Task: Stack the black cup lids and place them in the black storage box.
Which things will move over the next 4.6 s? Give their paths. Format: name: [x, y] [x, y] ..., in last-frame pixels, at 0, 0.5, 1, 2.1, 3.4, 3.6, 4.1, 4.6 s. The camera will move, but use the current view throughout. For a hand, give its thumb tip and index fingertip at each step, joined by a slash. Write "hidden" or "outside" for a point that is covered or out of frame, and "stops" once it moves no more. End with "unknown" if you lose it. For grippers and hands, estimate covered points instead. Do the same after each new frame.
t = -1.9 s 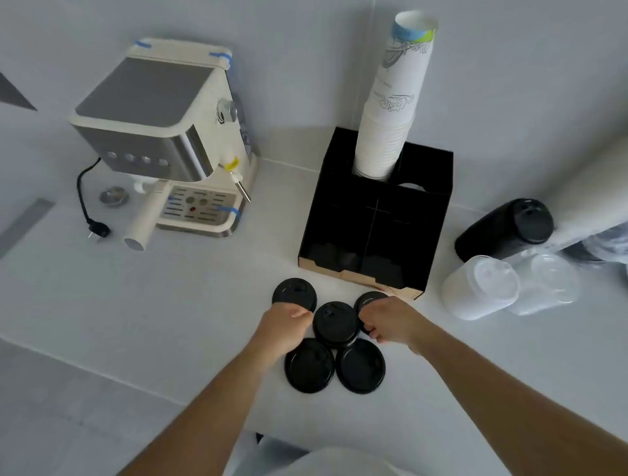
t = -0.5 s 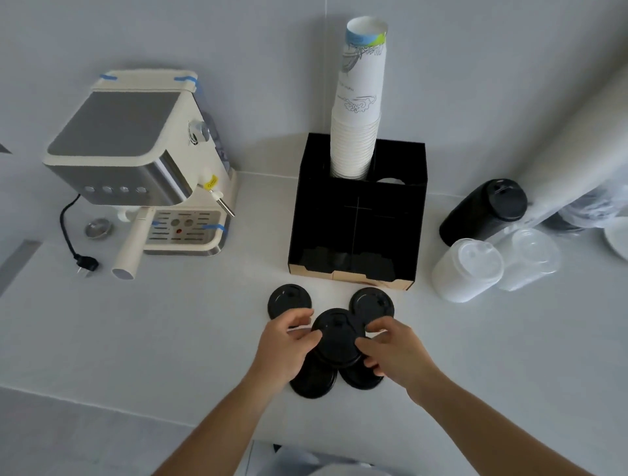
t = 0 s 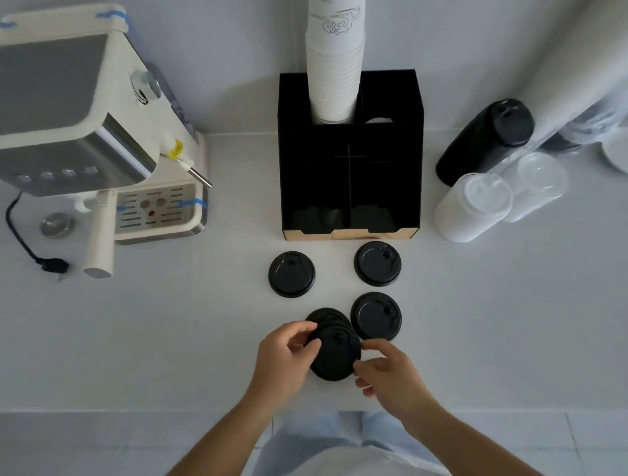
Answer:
black cup lid: [334, 352] [326, 339] [323, 339] [377, 320] [374, 310] [379, 289] [380, 264] [378, 266]
left hand: [317, 341]/[319, 325] [311, 319]/[315, 312] [308, 322]/[311, 308] [363, 305]/[366, 294] [358, 296]/[358, 286] [364, 276]/[361, 266] [363, 252]/[364, 241] [366, 256]/[357, 248]
right hand: [355, 366]/[356, 352] [342, 352]/[347, 342] [338, 352]/[343, 342] [393, 336]/[397, 331] [393, 320]/[395, 316] [399, 298]/[403, 292] [400, 270]/[402, 265] [400, 268]/[398, 269]

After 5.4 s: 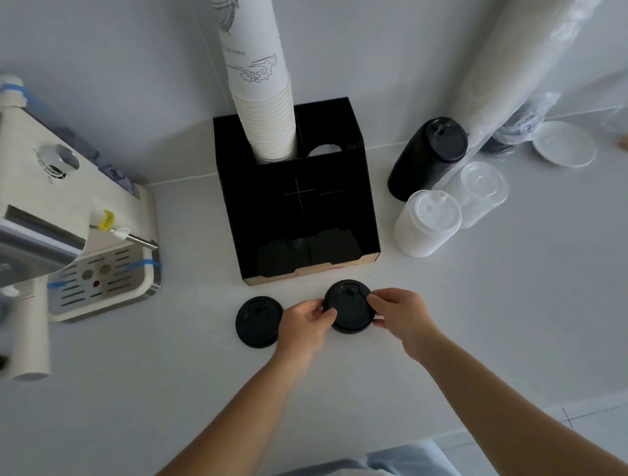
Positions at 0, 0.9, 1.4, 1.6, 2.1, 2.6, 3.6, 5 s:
black cup lid: [349, 306] [284, 311] [267, 313] [264, 319] [262, 319] [265, 326] [291, 273] [274, 246]
left hand: [335, 311]/[333, 306] [252, 321]/[250, 312] [234, 319]/[236, 312] [230, 323]/[234, 316] [230, 323]/[235, 334] [236, 335]/[240, 341] [264, 289]/[263, 280] [227, 208]/[261, 229]
right hand: [370, 299]/[365, 300] [291, 297]/[290, 293] [276, 306]/[274, 302] [273, 310]/[271, 305] [271, 311]/[267, 314] [276, 319]/[277, 318] [309, 266]/[305, 257] [257, 201]/[265, 229]

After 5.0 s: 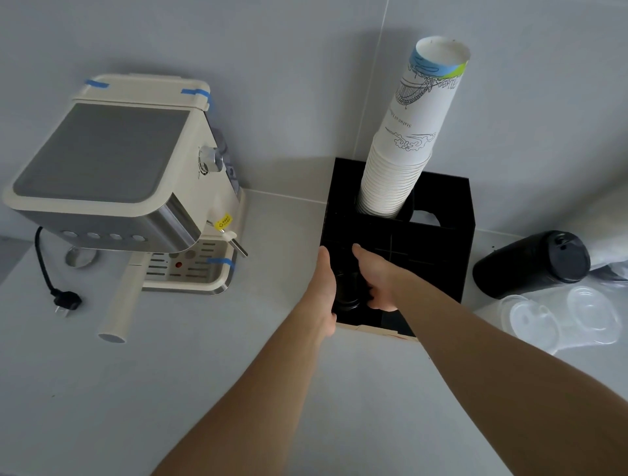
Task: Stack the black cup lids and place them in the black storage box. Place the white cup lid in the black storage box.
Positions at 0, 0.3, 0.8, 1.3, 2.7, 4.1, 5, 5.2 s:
stack of white cup lids: [520, 322] [520, 322] [520, 322] [520, 322] [520, 322] [521, 332] [544, 312] [542, 283]
left hand: [329, 246]/[345, 272] [331, 248]/[348, 272] [319, 262]/[325, 287] [318, 311]/[330, 308] [517, 352]/[506, 346] [534, 319]/[533, 320] [587, 338]/[531, 291] [596, 304]/[517, 255]
right hand: [354, 247]/[347, 273] [353, 244]/[351, 268] [364, 246]/[361, 267] [438, 302]/[414, 304] [591, 365]/[569, 356] [555, 336]/[538, 330] outside/[568, 295] outside/[569, 262]

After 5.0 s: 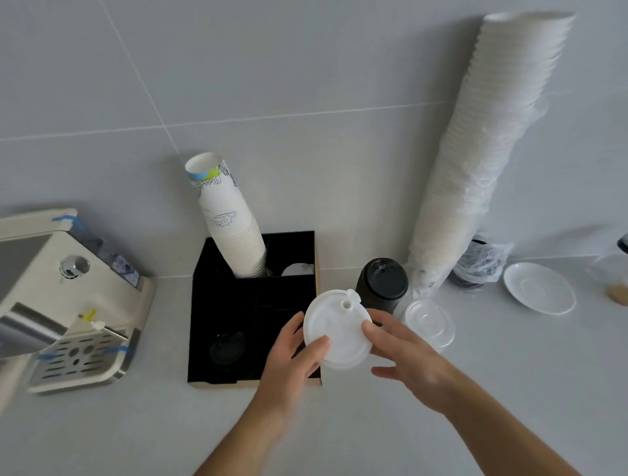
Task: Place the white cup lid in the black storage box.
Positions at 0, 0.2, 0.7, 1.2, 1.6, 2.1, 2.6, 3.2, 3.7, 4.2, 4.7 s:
stack of white cup lids: [338, 329] [321, 306] [289, 240] [281, 222] [284, 234] [289, 238] [291, 246] [291, 249] stops
left hand: [330, 344]/[321, 314] [313, 315]/[298, 287] [273, 242]/[277, 247] [269, 215]/[269, 221] [275, 228]/[277, 231] [276, 228]/[282, 235] [277, 244]/[279, 252] [284, 251]/[277, 247] [287, 260]/[274, 246] [286, 260]/[279, 268] [238, 283]/[245, 277]
right hand: [366, 325]/[356, 309] [340, 298]/[336, 283] [298, 224]/[306, 224] [293, 204]/[303, 196] [296, 223]/[292, 214] [299, 229]/[298, 221] [300, 239]/[303, 236] [303, 245]/[309, 239] [303, 246]/[308, 239] [304, 246]/[307, 236] [319, 248]/[315, 250]

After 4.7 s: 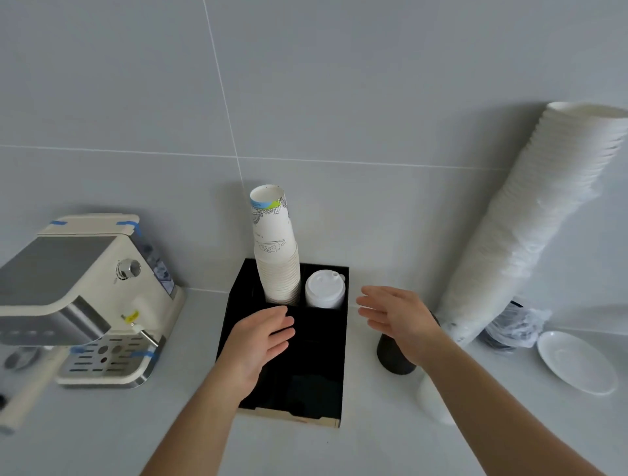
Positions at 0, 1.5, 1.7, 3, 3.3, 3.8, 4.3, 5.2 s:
stack of translucent cup lids: [435, 400] [435, 400] [434, 394] [442, 401] [432, 408] [363, 413] [316, 381] [315, 377]
left hand: [283, 314]/[289, 309] [419, 386]/[412, 386] [440, 383]/[429, 382] [459, 400]/[431, 393] [448, 422]/[413, 401] [345, 437]/[330, 410] [291, 388]/[297, 388] [293, 376]/[297, 379]
right hand: [364, 293]/[360, 294] [488, 378]/[481, 370] [472, 371]/[463, 367] [476, 394]/[465, 387] [463, 409]/[451, 401] [379, 420]/[373, 406] [318, 372]/[313, 361] [318, 363]/[312, 363]

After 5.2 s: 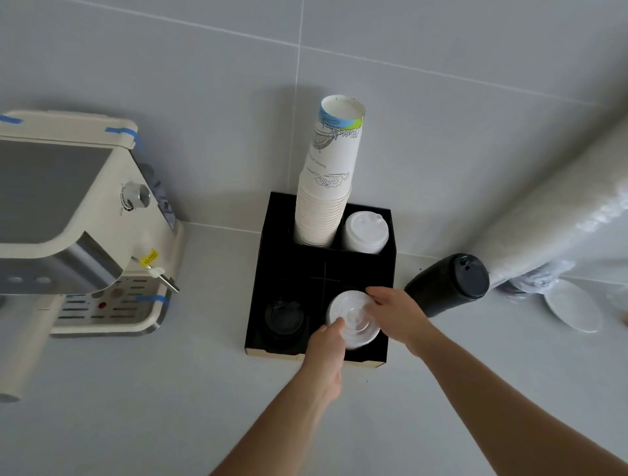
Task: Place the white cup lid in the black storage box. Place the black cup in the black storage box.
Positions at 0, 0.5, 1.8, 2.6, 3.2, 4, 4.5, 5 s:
tall black cup-like stack of lids: [448, 285] [448, 285] [449, 284] [432, 286] [429, 287] [454, 295] [421, 296] [328, 294]
left hand: [345, 320]/[339, 322] [347, 316]/[336, 324] [465, 282]/[441, 277] [451, 272]/[434, 283] [428, 260]/[431, 283] [440, 277]/[454, 298] [386, 301]/[405, 314] [278, 317]/[296, 317]
right hand: [369, 308]/[360, 308] [383, 313]/[383, 319] [494, 283]/[490, 273] [455, 262]/[446, 261] [460, 262]/[440, 270] [502, 277]/[468, 276] [466, 281]/[440, 275] [347, 272]/[335, 272]

